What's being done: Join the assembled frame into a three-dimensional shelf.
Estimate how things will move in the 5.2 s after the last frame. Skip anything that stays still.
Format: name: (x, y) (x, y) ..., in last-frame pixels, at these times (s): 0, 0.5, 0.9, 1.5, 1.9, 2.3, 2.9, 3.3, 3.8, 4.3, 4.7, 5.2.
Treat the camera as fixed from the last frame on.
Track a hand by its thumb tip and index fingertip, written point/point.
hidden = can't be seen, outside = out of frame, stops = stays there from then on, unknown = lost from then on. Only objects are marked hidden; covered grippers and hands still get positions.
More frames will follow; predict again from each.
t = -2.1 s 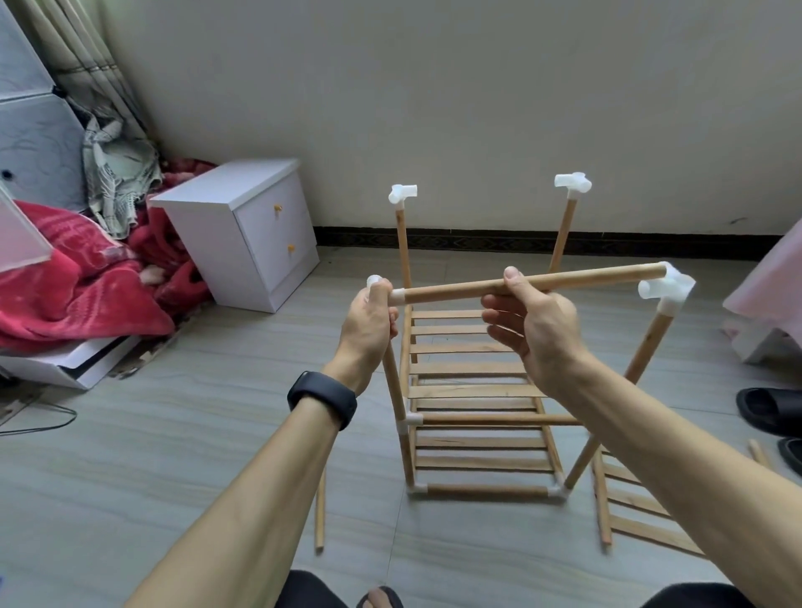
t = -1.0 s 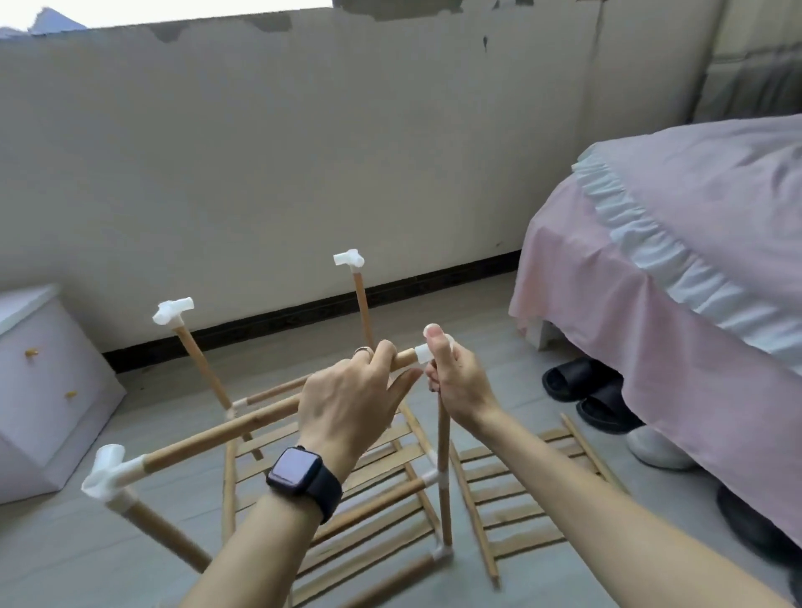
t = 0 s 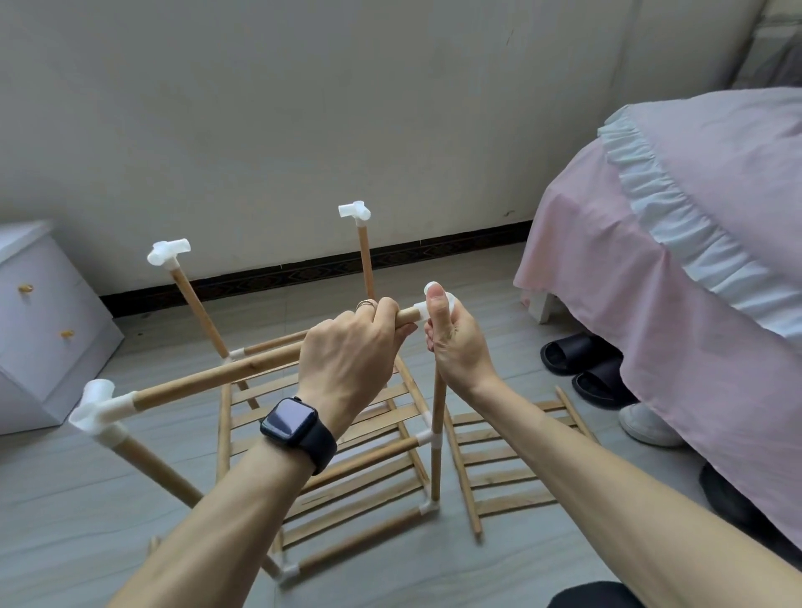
wooden shelf frame with white connectors: (351, 426) (321, 412) (321, 414) (317, 417) (319, 419) (322, 416) (308, 402) (326, 412) (327, 417) (319, 419) stops
wooden rod: (276, 359) (298, 348) (311, 344) (306, 342) (304, 350) (304, 337) (388, 280) (429, 272) (359, 227) (300, 224) (256, 233) (259, 230)
left hand: (409, 321)/(381, 328) (255, 326)/(242, 296) (123, 367)/(142, 360) (121, 370)/(141, 360) (122, 384)/(130, 408) (127, 368)/(142, 388) (225, 364)/(195, 324) (128, 354)/(123, 336) (266, 387)/(264, 361) (130, 336)/(66, 312) (107, 385)/(131, 392) (99, 360)/(136, 364)
right hand: (429, 288)/(411, 322) (417, 288)/(409, 321) (406, 300)/(420, 324) (404, 300)/(410, 321) (398, 304)/(412, 327) (396, 286)/(407, 314) (304, 331)/(327, 342) (419, 328)/(419, 336) (440, 245)/(444, 275) (408, 335)/(402, 392) (416, 307)/(415, 346) (409, 331)/(421, 350)

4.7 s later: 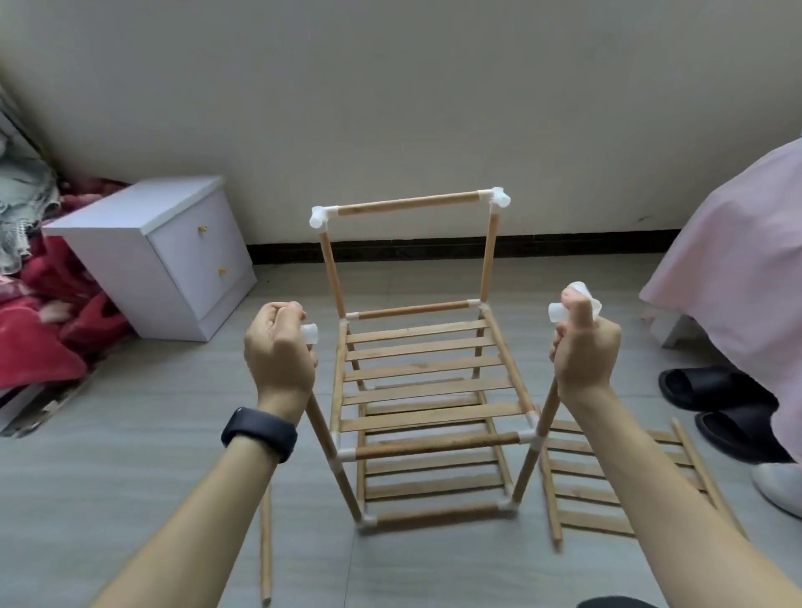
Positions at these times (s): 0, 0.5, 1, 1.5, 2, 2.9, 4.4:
wooden rod: (266, 533) (266, 533) (266, 533) (226, 483) (57, 417) (505, 313) (433, 317)
left hand: (292, 310)/(307, 320) (292, 288)/(310, 298) (276, 519)/(242, 493) (266, 578)/(258, 567) (229, 447)/(225, 434) (298, 295)/(311, 310) (287, 300)/(312, 328)
right hand: (566, 293)/(555, 332) (554, 316)/(554, 339) (330, 478)/(352, 417) (326, 447)/(339, 414) (348, 463)/(344, 407) (479, 290)/(461, 310) (406, 307)/(402, 320)

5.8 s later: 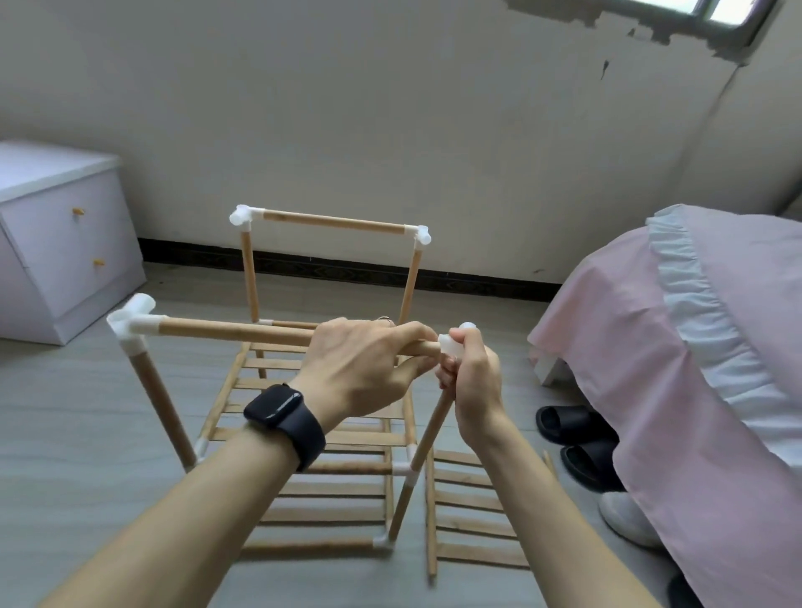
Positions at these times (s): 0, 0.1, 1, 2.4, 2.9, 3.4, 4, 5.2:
wooden shelf frame with white connectors: (326, 420) (329, 417) (314, 412) (283, 437) (290, 443) (267, 412) (277, 406) (284, 407)
wooden rod: (333, 222) (332, 223) (325, 220) (331, 224) (321, 228) (311, 226) (278, 214) (284, 213)
wooden rod: (298, 336) (288, 329) (305, 348) (219, 333) (218, 343) (232, 333) (291, 342) (281, 338)
left hand: (437, 348)/(432, 320) (430, 337)/(430, 306) (264, 300)/(263, 281) (319, 349)/(292, 368) (330, 348)/(304, 381) (349, 332)/(325, 362) (90, 286)/(128, 311) (112, 282)/(135, 296)
right hand: (454, 330)/(447, 356) (456, 335)/(449, 360) (441, 333)/(442, 359) (359, 337)/(338, 375) (376, 299)/(345, 320) (362, 307)/(356, 308) (409, 330)/(403, 335) (406, 322)/(399, 343)

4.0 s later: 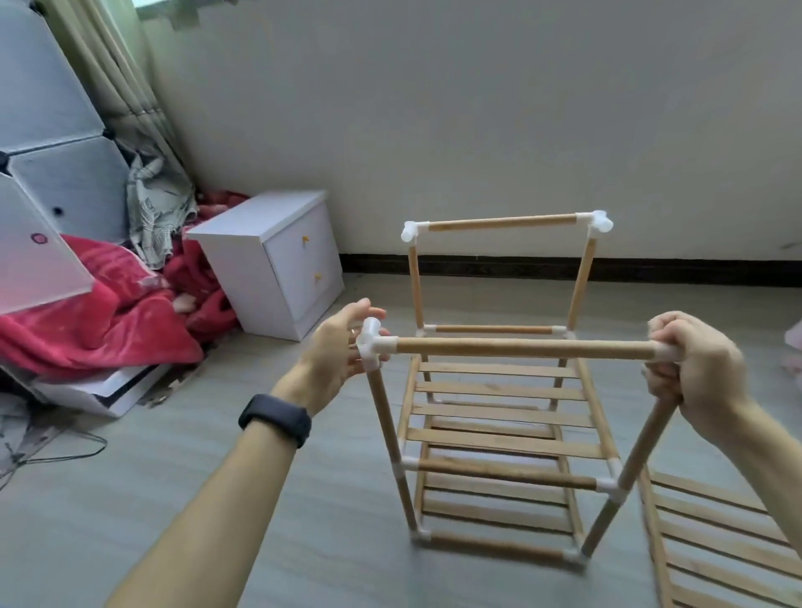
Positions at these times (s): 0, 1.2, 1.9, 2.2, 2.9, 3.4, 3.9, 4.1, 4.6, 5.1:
wooden shelf frame with white connectors: (501, 407) (501, 408) (496, 426) stops
wooden rod: (503, 222) (509, 221) (501, 238) stops
wooden rod: (524, 347) (510, 343) (474, 339) stops
slatted wooden panel: (733, 552) (733, 552) (733, 552) (733, 552) (743, 566) outside outside outside (594, 186) (530, 174)
left hand: (366, 301)/(386, 320) (376, 297)/(390, 307) (576, 483)/(594, 454) (570, 447)/(549, 409) (571, 475)/(538, 427) (584, 502)/(553, 480) outside (746, 297)/(749, 297) (383, 165)/(424, 168) (335, 165)/(357, 190)
right hand: (663, 336)/(660, 342) (656, 326)/(651, 350) (679, 405)/(667, 422) outside (634, 599)/(652, 593) (738, 531)/(749, 548) outside/(790, 497) (767, 452)/(760, 441) outside (735, 243)/(691, 284)

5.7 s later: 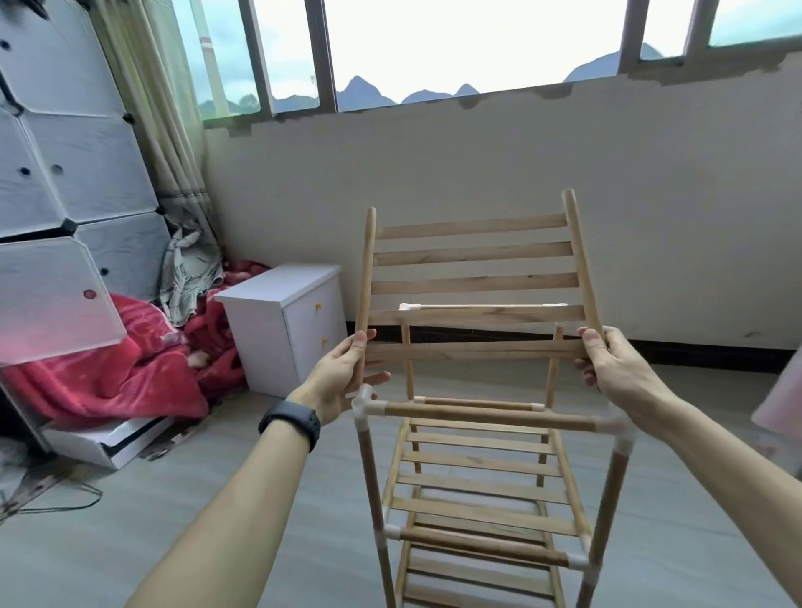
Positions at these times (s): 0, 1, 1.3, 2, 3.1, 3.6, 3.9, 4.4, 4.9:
wooden shelf frame with white connectors: (482, 470) (482, 470) (479, 481) (472, 473) (479, 492) (478, 472) (474, 487) (463, 478) (459, 484)
wooden rod: (486, 314) (486, 314) (485, 312) (483, 308) (497, 310) (463, 306) (454, 307) (438, 311) (434, 310)
wooden rod: (489, 416) (489, 416) (494, 427) (471, 411) (455, 406) (498, 410) (508, 412) (495, 407) (501, 410)
slatted wooden panel: (476, 283) (480, 311) (479, 340) (475, 345) (478, 347) (482, 344) (479, 348) (466, 347) (462, 351)
left hand: (364, 334)/(380, 335) (366, 351)/(382, 361) (372, 360)/(389, 376) (366, 361)/(364, 373) (545, 422)/(551, 393) (483, 381)/(465, 342) (388, 371)/(396, 380) (383, 375)/(397, 386) (371, 372)/(394, 396)
right hand: (585, 328)/(571, 334) (590, 342)/(582, 355) (588, 355)/(582, 373) (586, 375)/(569, 386) (582, 390)/(575, 406) (602, 377)/(612, 366) (410, 446)/(420, 378) (389, 427)/(397, 387) (399, 435)/(405, 407)

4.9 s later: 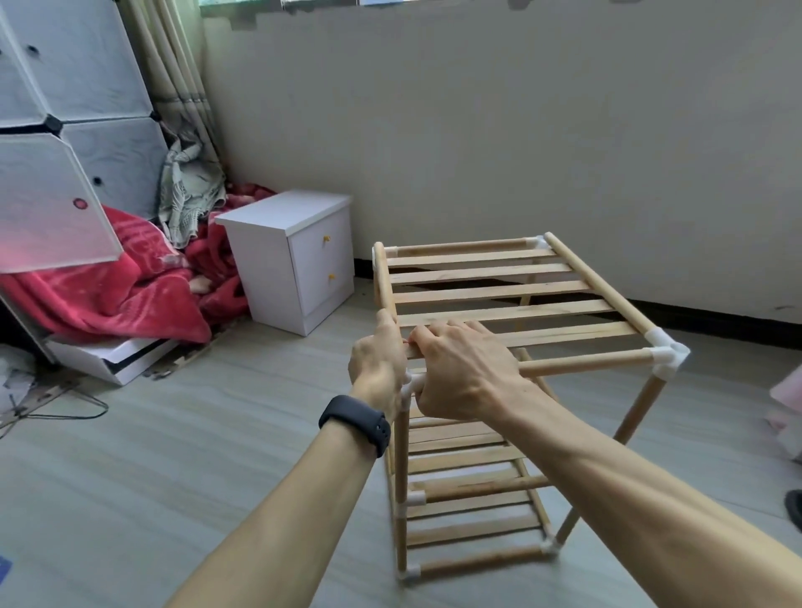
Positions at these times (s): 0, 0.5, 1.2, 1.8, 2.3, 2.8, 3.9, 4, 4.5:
wooden shelf frame with white connectors: (464, 432) (488, 422) (498, 403) (525, 437) (513, 439) (532, 453) (512, 444) (512, 439) (504, 405)
wooden rod: (461, 247) (465, 243) (517, 240) (652, 292) (642, 320) (665, 331) (651, 329) (647, 325) (575, 337)
wooden rod: (539, 367) (510, 362) (485, 347) (425, 301) (413, 281) (425, 284) (418, 281) (418, 277) (457, 242)
slatted wooden panel: (491, 296) (482, 289) (509, 284) (527, 303) (518, 294) (530, 309) (523, 302) (522, 300) (520, 289)
left hand: (384, 312)/(407, 340) (503, 370)/(463, 320) (420, 321)/(424, 302) (446, 342)/(436, 314) (587, 375)/(585, 322) (641, 411)/(629, 387) (584, 366)/(557, 348) (565, 348)/(532, 350) (451, 304)/(456, 304)
right hand: (412, 383)/(419, 353) (562, 371)/(556, 332) (574, 358)/(569, 338) (575, 331)/(574, 337) (618, 360)/(606, 375) (652, 377)/(637, 390) (629, 369)/(627, 391) (628, 368)/(624, 390) (503, 386)/(487, 390)

